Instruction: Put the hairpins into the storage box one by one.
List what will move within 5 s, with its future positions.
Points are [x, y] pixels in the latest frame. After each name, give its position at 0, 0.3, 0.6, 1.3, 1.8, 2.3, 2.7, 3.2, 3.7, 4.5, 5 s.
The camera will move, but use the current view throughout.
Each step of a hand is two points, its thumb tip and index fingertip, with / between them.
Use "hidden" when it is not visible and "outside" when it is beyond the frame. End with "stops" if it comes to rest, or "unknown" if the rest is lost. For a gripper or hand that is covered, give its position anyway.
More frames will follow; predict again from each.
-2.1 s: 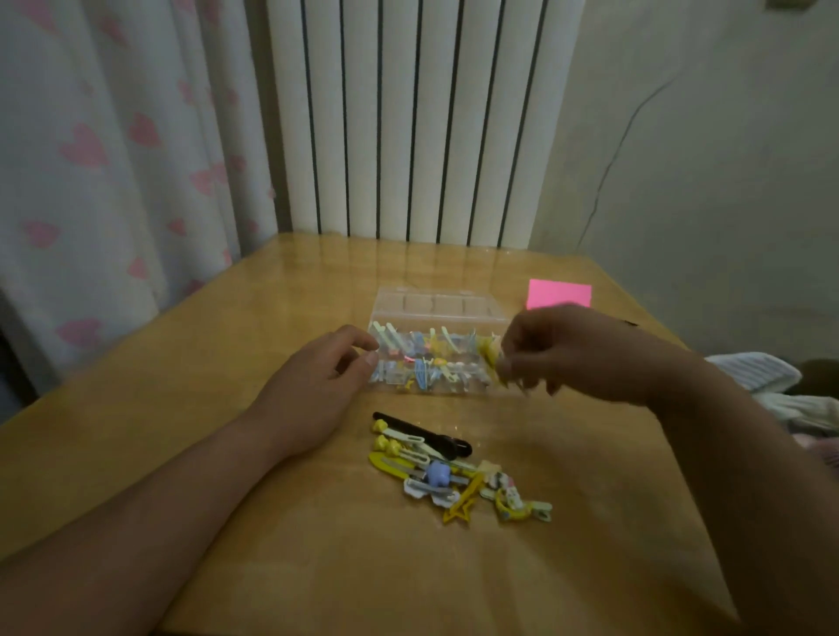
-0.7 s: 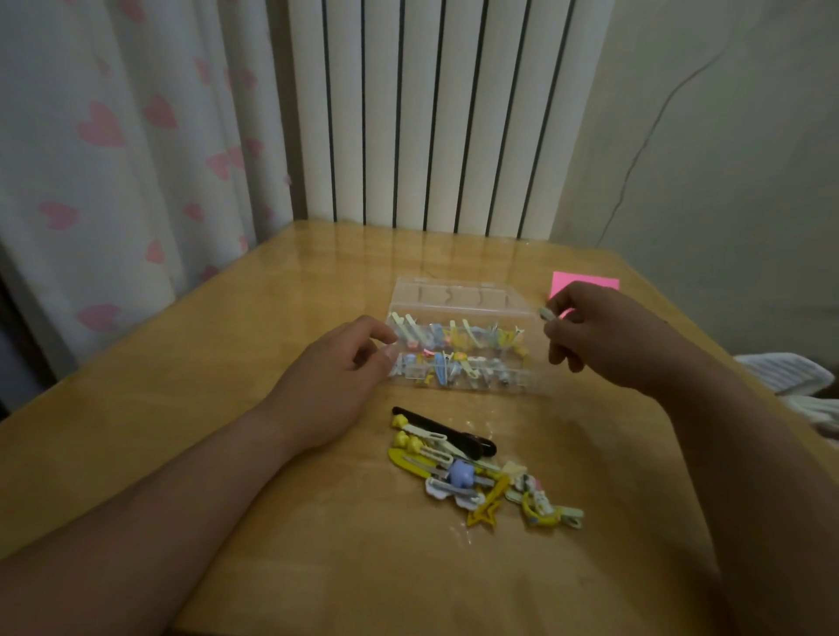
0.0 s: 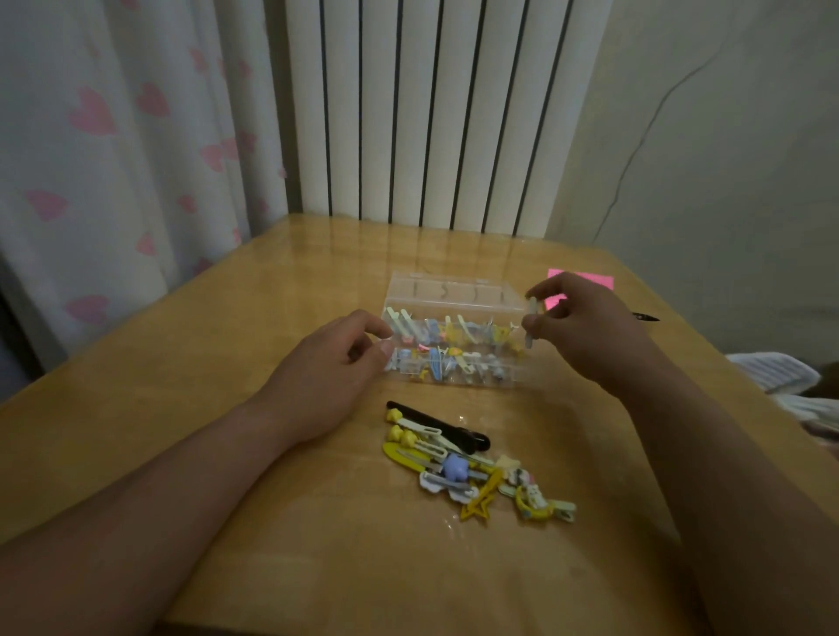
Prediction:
small pale hair clip: [531, 321] [509, 336] hidden hidden hidden hidden hidden hidden hidden hidden hidden
cream hairpin with yellow flower: [412, 424] [412, 424] [412, 424] [412, 424] [402, 421] [387, 415] [413, 327] [517, 330] [513, 339] hidden hidden
cream hairpin with yellow bow: [414, 441] [414, 441] [414, 441] [414, 441] [414, 441] [414, 441] [414, 441] [414, 441] [414, 441] [414, 441] [392, 432]
right hand: [525, 314]/[531, 294] [507, 339]/[508, 330] [500, 340]/[499, 342] [461, 387]/[462, 385] [430, 420]/[427, 411] [403, 402]/[419, 411] [422, 353]/[424, 357] [520, 332]/[523, 327] [517, 342]/[521, 341] [471, 330]/[475, 334] [391, 430]/[393, 422]

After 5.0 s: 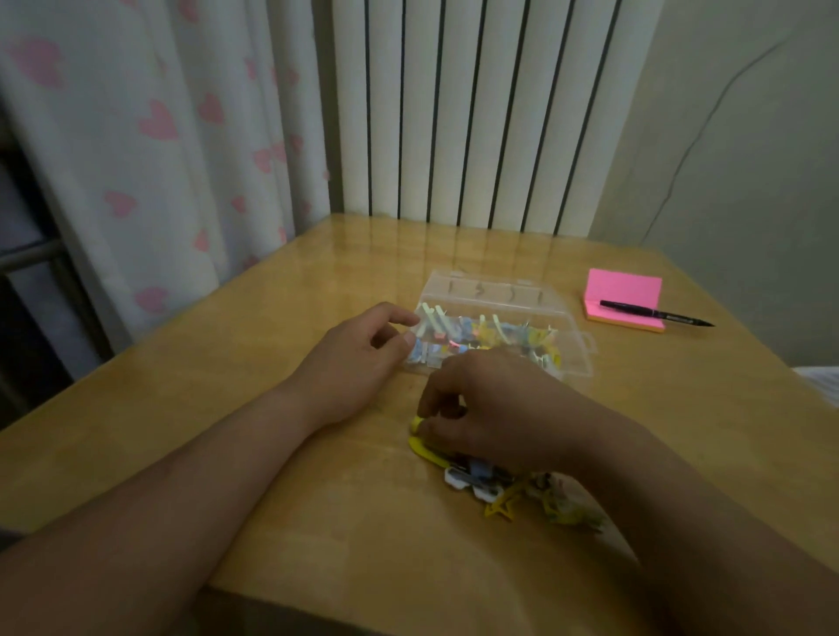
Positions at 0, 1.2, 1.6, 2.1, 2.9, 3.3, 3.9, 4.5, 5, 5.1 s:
small yellow slotted hairpin: [444, 428] [444, 428] [444, 428] [488, 392] [547, 344] [537, 347] hidden hidden hidden hidden
cream clip with yellow ornament: [491, 444] [491, 444] [491, 444] [491, 444] [491, 444] [491, 444] [491, 444] [475, 428] [474, 445] [474, 445]
right hand: [419, 423]/[421, 416] [524, 335]/[530, 340] [461, 351]/[470, 359] [429, 411]/[454, 413] [547, 334]/[544, 332] [541, 338]/[542, 339] [458, 368]/[460, 366] [465, 442]/[487, 417] [470, 409]/[479, 414] [464, 411]/[476, 406]

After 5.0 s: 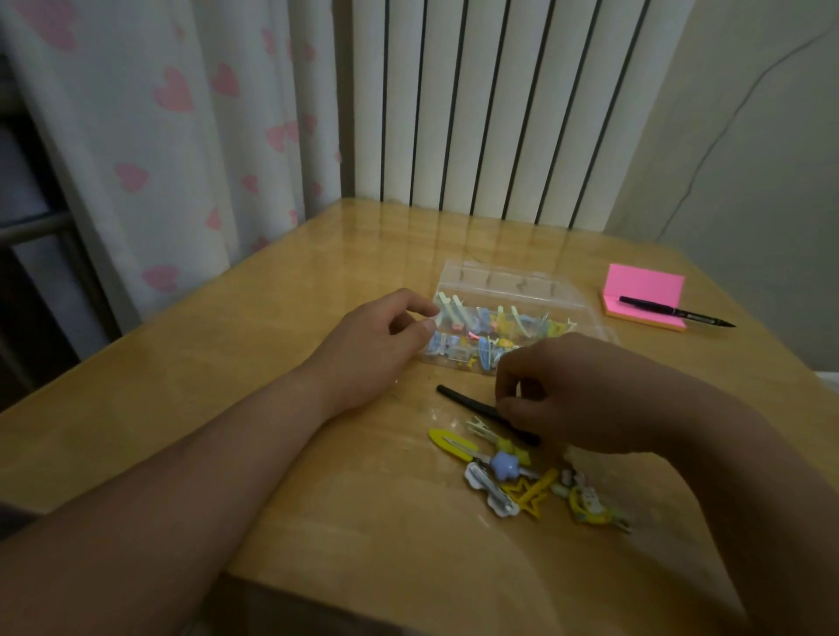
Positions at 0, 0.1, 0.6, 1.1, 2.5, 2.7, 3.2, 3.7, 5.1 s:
cream clip with yellow ornament: [497, 439] [497, 439] [523, 381] [544, 336] hidden hidden hidden hidden hidden
yellow oval snap clip: [454, 443] [454, 443] [454, 443] [454, 443] [442, 437] [442, 388] [488, 310] [454, 336] [457, 337]
blue star hair clip: [505, 466] [505, 466] [505, 466] [505, 466] [505, 466] [505, 466] [505, 466] [505, 466] [481, 410]
right hand: [494, 403]/[501, 408] [487, 405]/[500, 400] [487, 419]/[500, 423] [539, 329]/[549, 345] [445, 440]/[472, 433] [450, 390]/[468, 401] [488, 304]/[492, 321] [473, 316]/[485, 339] [479, 412]/[475, 410]

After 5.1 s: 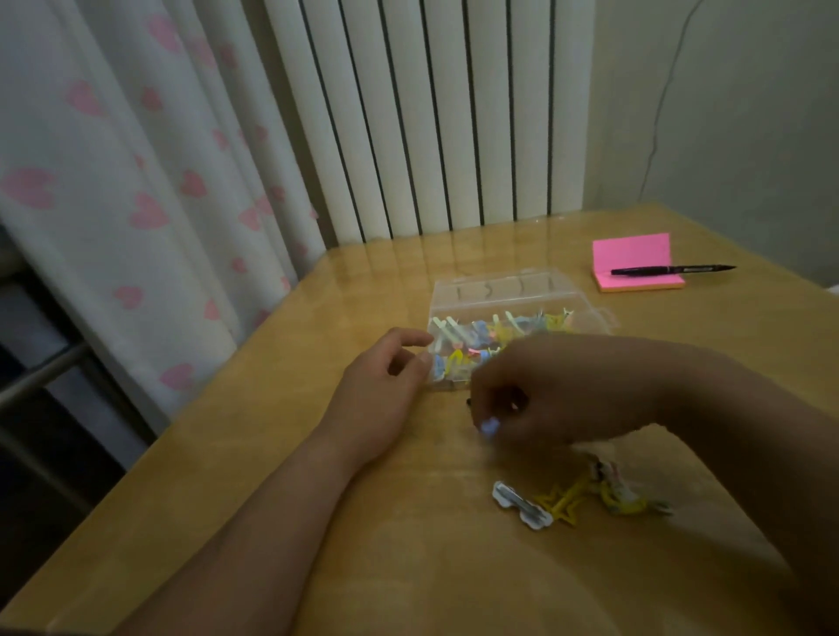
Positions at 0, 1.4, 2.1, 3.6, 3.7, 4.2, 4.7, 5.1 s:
blue star hair clip: [490, 428] hidden hidden [480, 361] stops
white cloud hair clip: [522, 505] [522, 505] [472, 402] hidden hidden hidden hidden hidden
cream star hair clip: [599, 454] [599, 454] [599, 454] [599, 454] [599, 454] [573, 423] [516, 353] [516, 359]
right hand: [489, 430]/[486, 428] [477, 439]/[477, 425] [447, 375]/[446, 379] [580, 404]/[584, 408] [592, 437]/[597, 434] [589, 441]/[600, 437] [508, 338]/[510, 341] [515, 334]/[514, 341]

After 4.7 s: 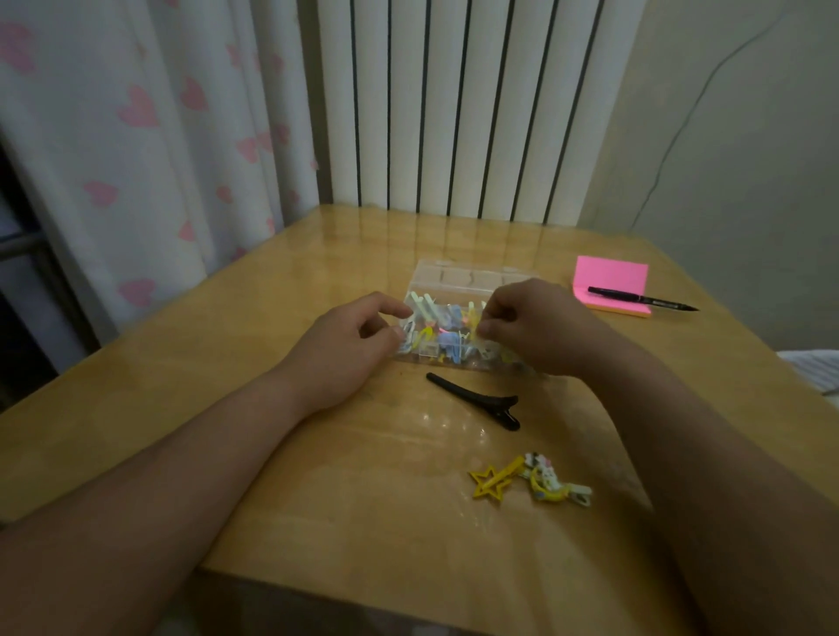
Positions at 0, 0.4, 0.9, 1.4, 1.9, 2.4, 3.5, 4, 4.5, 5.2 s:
yellow star outline hairpin: [496, 480] [496, 480] [496, 480] [496, 480] [492, 469] [492, 462] [518, 335] stops
pale green clip with yellow ring: [557, 490] [557, 490] [557, 490] [557, 490] [557, 490] [557, 490] [557, 490] [557, 490] [504, 422] [526, 323]
plain pale green hair clip: hidden hidden hidden hidden hidden hidden [527, 477] [527, 477] [491, 434] [508, 445]
right hand: [480, 325]/[481, 328] [487, 323]/[484, 329] [495, 310]/[493, 316] [481, 458]/[471, 436] [492, 455]/[469, 449] [508, 470]/[484, 454] [526, 307]/[534, 307] [542, 464]/[530, 440] [504, 436]/[492, 427] [532, 318]/[537, 318]

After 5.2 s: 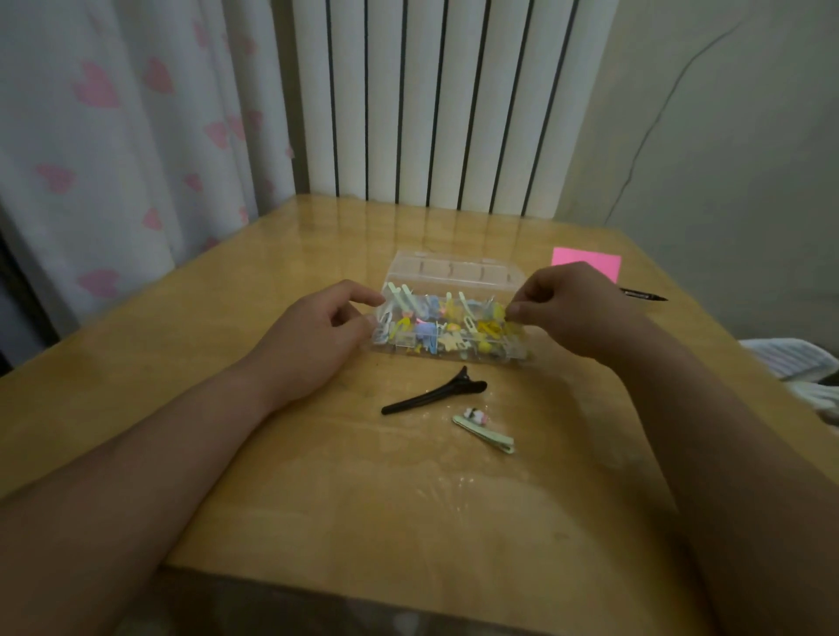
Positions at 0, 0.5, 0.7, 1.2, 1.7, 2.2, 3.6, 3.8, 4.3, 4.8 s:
plain pale green hair clip: [484, 433] [484, 433] [484, 433] [473, 379] [462, 310] [461, 313] hidden hidden hidden hidden
small white and pink hair clip: [477, 417] [477, 417] [477, 417] [477, 417] [477, 417] [477, 417] [435, 315] hidden hidden hidden
right hand: [509, 308]/[513, 308] [509, 291]/[510, 294] [474, 346]/[477, 349] [472, 380]/[469, 372] [461, 316]/[467, 319] [465, 355]/[472, 362] [436, 308]/[442, 316] [449, 302]/[452, 313] [467, 310]/[466, 311] [447, 411]/[429, 398]

